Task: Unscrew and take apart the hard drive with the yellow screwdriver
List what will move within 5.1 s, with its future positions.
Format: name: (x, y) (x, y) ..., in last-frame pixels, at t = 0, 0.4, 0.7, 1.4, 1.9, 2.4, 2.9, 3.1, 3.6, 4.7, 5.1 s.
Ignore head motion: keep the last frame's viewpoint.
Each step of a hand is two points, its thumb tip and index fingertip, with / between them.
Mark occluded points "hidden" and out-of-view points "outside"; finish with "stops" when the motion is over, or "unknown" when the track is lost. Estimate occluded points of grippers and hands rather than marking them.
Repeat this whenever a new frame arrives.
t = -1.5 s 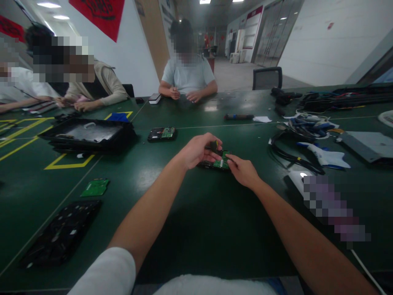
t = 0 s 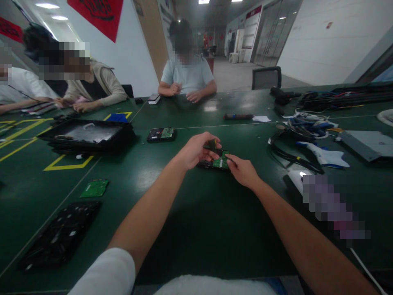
yellow and black screwdriver: (211, 145) (210, 144) (210, 144) (212, 145) (212, 144) (214, 146) (219, 149) (213, 147) stops
left hand: (215, 136)/(219, 140) (214, 135)/(218, 141) (214, 135)/(217, 142) (217, 136)/(219, 143) (214, 135)/(218, 143) (218, 133)/(220, 144) (222, 137)/(222, 150) (217, 134)/(219, 145) (211, 133)/(216, 143) stops

